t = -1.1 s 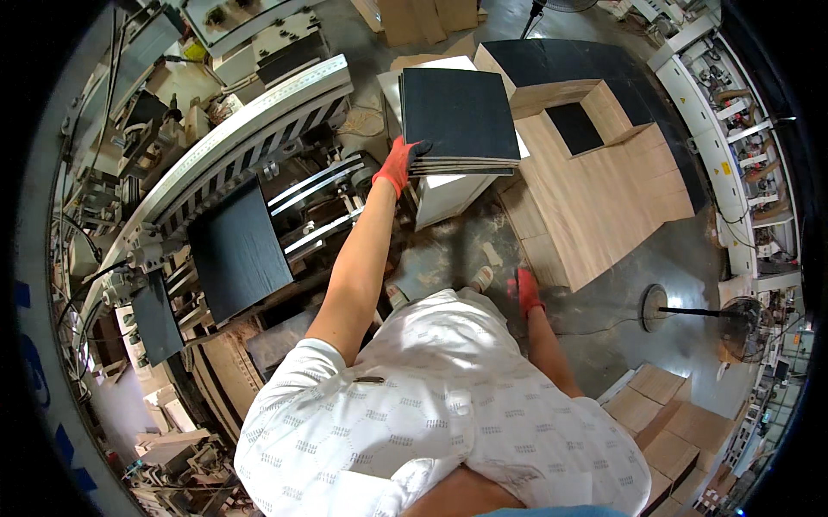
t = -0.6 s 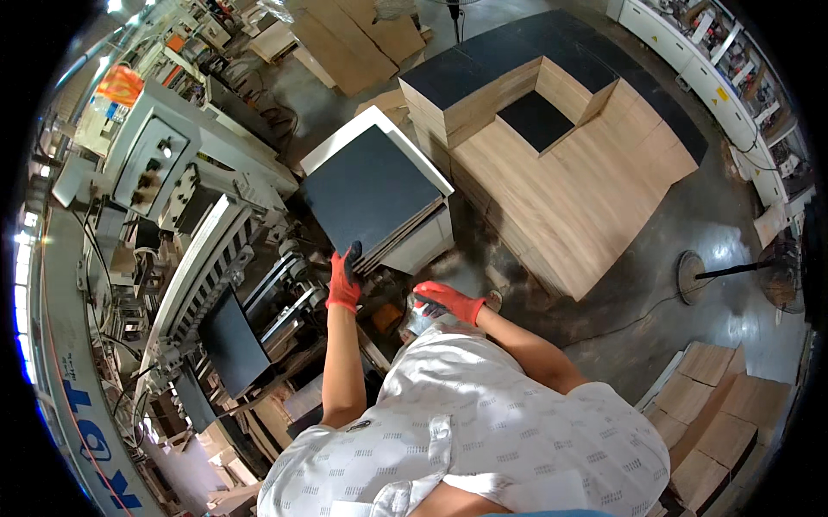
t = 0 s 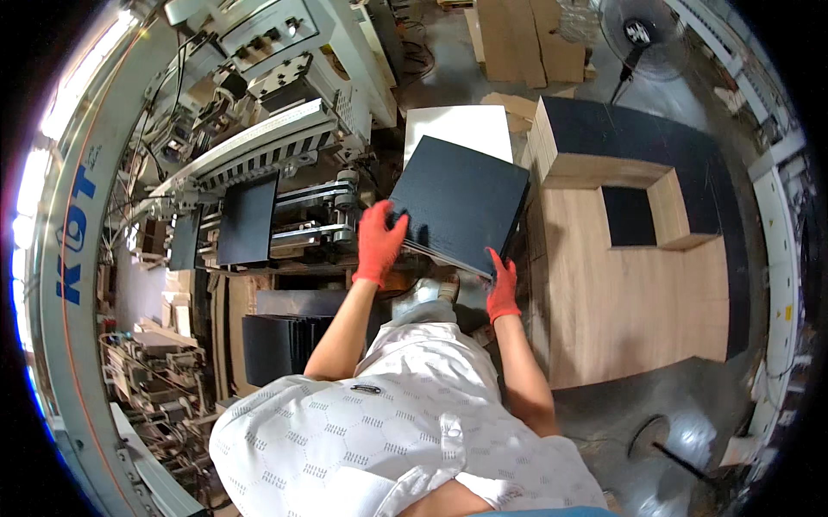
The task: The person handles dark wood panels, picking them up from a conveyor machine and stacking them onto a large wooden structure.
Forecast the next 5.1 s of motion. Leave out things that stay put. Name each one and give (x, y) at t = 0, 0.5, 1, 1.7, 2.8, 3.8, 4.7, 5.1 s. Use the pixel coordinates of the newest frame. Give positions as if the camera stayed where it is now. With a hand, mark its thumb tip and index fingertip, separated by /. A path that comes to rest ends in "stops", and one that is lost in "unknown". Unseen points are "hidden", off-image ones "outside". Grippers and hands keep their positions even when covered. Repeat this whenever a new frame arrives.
stack of dark wood panels: (458, 204) (468, 174) (425, 108) (446, 121) (455, 137) (446, 137) (638, 225) (648, 229)
left hand: (406, 217)/(392, 205) (452, 217)/(438, 223) (417, 140)/(405, 132) (417, 130)/(419, 111) (402, 145)/(413, 139) (375, 133)/(398, 132) (589, 204)/(570, 211) (607, 211)/(597, 205)
right hand: (491, 252)/(495, 251) (548, 213)/(548, 212) (475, 156)/(490, 114) (494, 191)/(513, 180) (479, 205)/(508, 179) (473, 199)/(499, 173) (606, 273)/(602, 273) (605, 285)/(603, 283)

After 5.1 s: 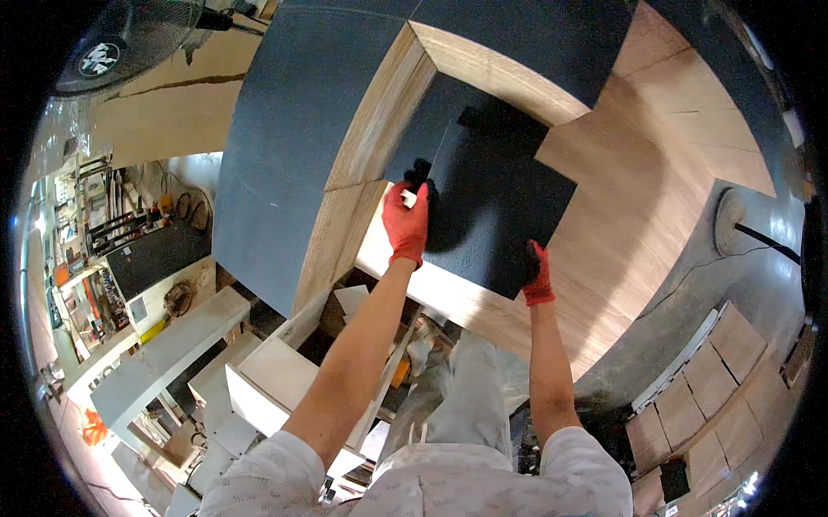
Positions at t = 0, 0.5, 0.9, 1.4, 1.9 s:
stack of dark wood panels: (495, 211) (428, 167) (414, 185) (453, 149) (264, 381)
left hand: (425, 187)/(409, 186) (423, 198)/(439, 182) (433, 187)/(439, 189) (437, 412)/(425, 375) (326, 433)/(307, 419)
right hand: (532, 245)/(529, 232) (518, 189)/(513, 174) (537, 165)/(523, 157) (532, 158)/(536, 151) (409, 360)/(417, 337)

